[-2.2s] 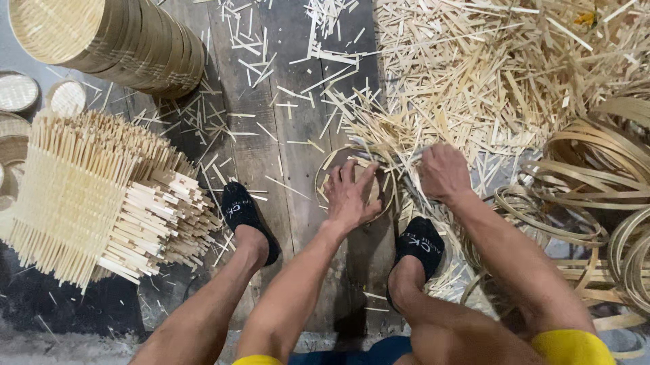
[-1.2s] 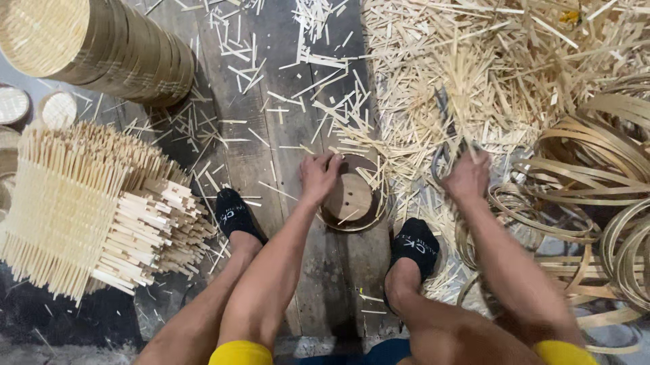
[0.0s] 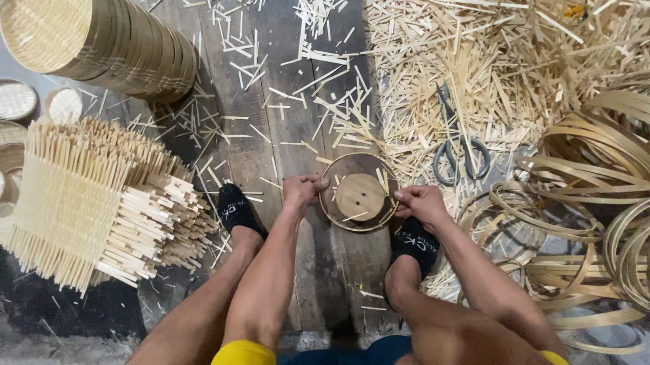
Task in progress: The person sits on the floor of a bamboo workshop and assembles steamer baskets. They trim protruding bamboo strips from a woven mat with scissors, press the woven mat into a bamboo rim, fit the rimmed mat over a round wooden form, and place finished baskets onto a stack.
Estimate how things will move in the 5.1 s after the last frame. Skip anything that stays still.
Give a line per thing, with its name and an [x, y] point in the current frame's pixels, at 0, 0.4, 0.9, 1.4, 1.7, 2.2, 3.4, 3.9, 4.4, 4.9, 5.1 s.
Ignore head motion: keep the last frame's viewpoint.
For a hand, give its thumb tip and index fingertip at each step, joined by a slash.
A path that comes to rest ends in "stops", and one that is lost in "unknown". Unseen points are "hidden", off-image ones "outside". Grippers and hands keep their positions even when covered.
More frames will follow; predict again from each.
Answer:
round wooden form: [359, 193] [356, 186] [354, 189] [377, 196] [408, 199] [391, 213] [389, 200] [360, 169] stops
round woven bamboo basket: [359, 193] [356, 187] [354, 189] [363, 180] [325, 180] [316, 167] outside [23, 31] stops
woven bamboo mat: [67, 206] [67, 206] [67, 206] [67, 206] [67, 206] [67, 206] [67, 206] [67, 206] [80, 199] [69, 200] [54, 206]
left hand: [327, 180]/[322, 179] [332, 198]/[337, 196] [338, 206]/[342, 202] [341, 181]/[343, 172] [295, 151]/[297, 157] [341, 201]/[345, 186] [106, 65]/[108, 47] [136, 152]/[98, 117] [159, 198]/[139, 182] [83, 188]/[88, 182] [91, 181]/[93, 177]
right hand: [394, 192]/[393, 195] [394, 202]/[390, 200] [385, 204]/[388, 205] [377, 199]/[390, 177] [439, 206]/[412, 188] [419, 214]/[408, 203] [419, 215]/[418, 211] [389, 189]/[386, 198] [395, 200]/[390, 210] [397, 201]/[389, 207] [402, 198]/[394, 203]

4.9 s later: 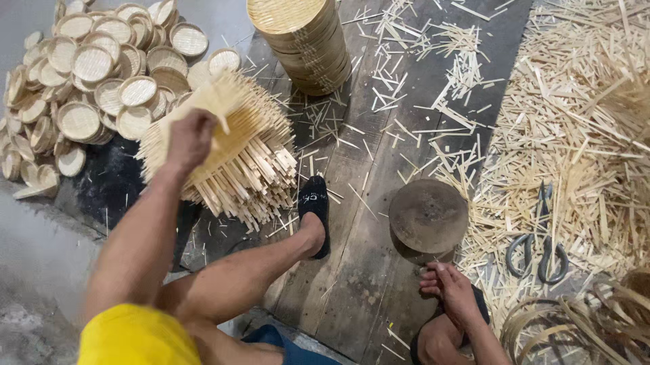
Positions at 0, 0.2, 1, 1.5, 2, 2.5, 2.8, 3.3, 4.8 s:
woven bamboo mat: [203, 127] [210, 128] [418, 219] [411, 210] [404, 209] [417, 225] stops
bamboo rim hoop: hidden hidden hidden hidden hidden hidden hidden outside [471, 269]
left hand: [217, 123]/[221, 121] [242, 122]/[243, 120] [395, 251]/[427, 221] [378, 244]/[411, 215] [387, 243]/[414, 206] [437, 248]/[443, 214] [425, 246]/[427, 217] [455, 271]/[459, 244] [445, 185]/[441, 213]
right hand: [442, 265]/[429, 267] [448, 264]/[436, 266] [450, 240]/[454, 235] [476, 250]/[490, 245] outside outside outside outside [568, 242]/[558, 282]

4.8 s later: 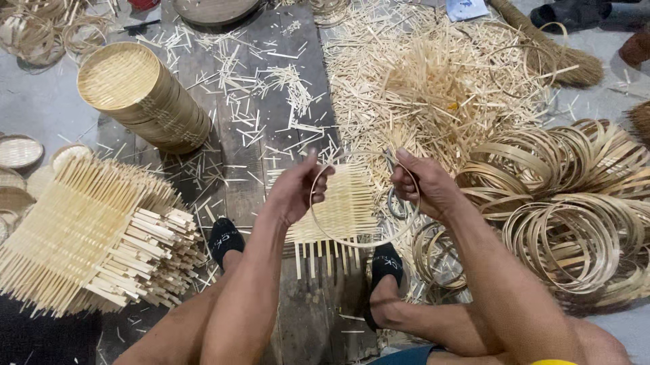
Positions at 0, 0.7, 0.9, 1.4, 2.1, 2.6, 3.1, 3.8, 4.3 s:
woven bamboo mat: [325, 206] [325, 206] [325, 206] [325, 206] [325, 206] [325, 206] [325, 206] [325, 206] [325, 192]
bamboo rim hoop: [364, 201] [352, 193] [350, 198] [329, 203] [323, 209] stops
left hand: [318, 155]/[327, 176] [295, 156]/[307, 173] [298, 165]/[308, 182] [280, 173]/[287, 186] [292, 209]/[287, 206] [290, 207]/[286, 204] [290, 202]/[285, 201] [290, 205]/[284, 202] [319, 187]/[317, 179]
right hand: [399, 150]/[409, 177] [394, 149]/[396, 169] [392, 151]/[391, 171] [370, 172]/[367, 177] [353, 202]/[356, 195] [354, 200]/[356, 194] [352, 202]/[354, 197] [347, 202]/[350, 196] [315, 231]/[317, 202]

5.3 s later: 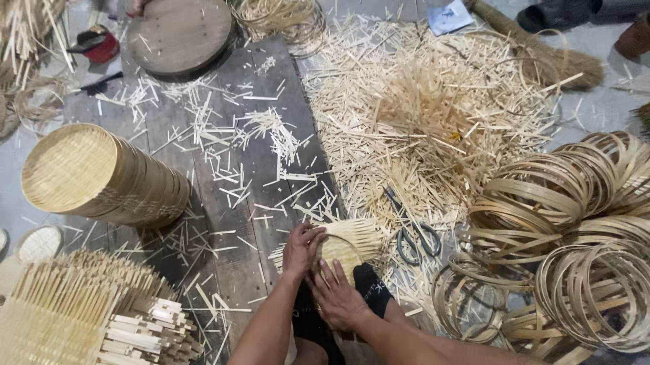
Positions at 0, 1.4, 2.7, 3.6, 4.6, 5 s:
large metal scissors: [409, 226] [409, 226] [409, 226] [410, 231] [414, 288] [387, 265]
round wooden form: hidden hidden hidden [325, 271] [331, 258] [335, 261]
woven bamboo mat: [333, 259] [332, 257] [329, 270] [329, 278] [333, 259] [336, 262]
left hand: [324, 236]/[322, 230] [320, 236]/[321, 231] [324, 233]/[316, 234] [333, 316]/[331, 302] [352, 262]/[317, 237] [358, 269]/[326, 239]
right hand: [314, 308]/[304, 274] [308, 304]/[302, 276] [327, 225]/[335, 238] [417, 264]/[420, 261] [404, 290]/[416, 286] [396, 278]/[410, 268]

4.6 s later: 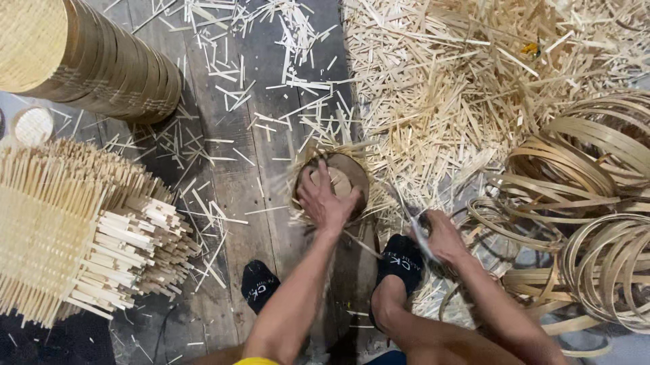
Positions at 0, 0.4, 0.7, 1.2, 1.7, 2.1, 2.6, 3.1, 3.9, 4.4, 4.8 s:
large metal scissors: [416, 225] [394, 198] [388, 178] [387, 178] [388, 177] [385, 179] [381, 176] [377, 174] [372, 173] [381, 174] [387, 181]
round wooden form: [335, 185] [338, 187] [343, 189] [342, 194] [341, 190] [341, 195] [336, 199] stops
left hand: [357, 192]/[322, 161] [362, 200]/[332, 163] [363, 203]/[337, 164] [359, 220]/[355, 171] [359, 211]/[347, 170] [349, 223]/[358, 180] [339, 234]/[363, 191] [354, 214]/[327, 173] [341, 227]/[347, 180] [355, 219]/[339, 174] [349, 225]/[348, 180]
right hand: [406, 227]/[419, 225] [400, 214]/[418, 206] [401, 191]/[416, 178] [409, 183]/[415, 175] [404, 185]/[420, 180] [402, 185]/[413, 179] [399, 184]/[408, 173] [400, 182]/[408, 177] [390, 192]/[407, 163] [400, 182]/[404, 153] [395, 187]/[408, 159]

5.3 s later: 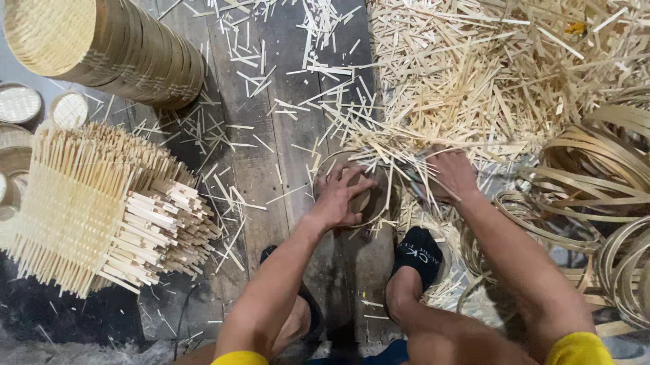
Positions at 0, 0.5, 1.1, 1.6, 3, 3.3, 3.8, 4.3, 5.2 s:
large metal scissors: [408, 170] [426, 160] [454, 139] stops
round wooden form: [352, 189] [353, 192] [357, 199] [356, 200] [348, 191] [344, 189] [366, 189] [382, 194] [360, 215]
woven bamboo mat: [352, 189] [353, 192] [358, 198] [357, 200] [350, 192] [342, 189] [357, 182] [311, 182] [346, 177]
bamboo rim hoop: [352, 189] [353, 192] [358, 198] [357, 200] [350, 192] [342, 189] [357, 182] [311, 182] [346, 177]
left hand: [357, 224]/[374, 185] [351, 220]/[377, 194] [361, 158]/[355, 156] [361, 156]/[357, 153] [327, 209]/[331, 209] [314, 200]/[313, 186] [350, 184]/[349, 179] [266, 163]/[279, 173] [305, 156]/[305, 154]
right hand: [415, 176]/[430, 150] [430, 161]/[437, 161] [385, 183]/[389, 177] [378, 180]/[382, 182] [372, 200]/[371, 211] [376, 191]/[383, 187] [355, 198]/[372, 190] [405, 199]/[384, 185] [378, 222]/[378, 233]

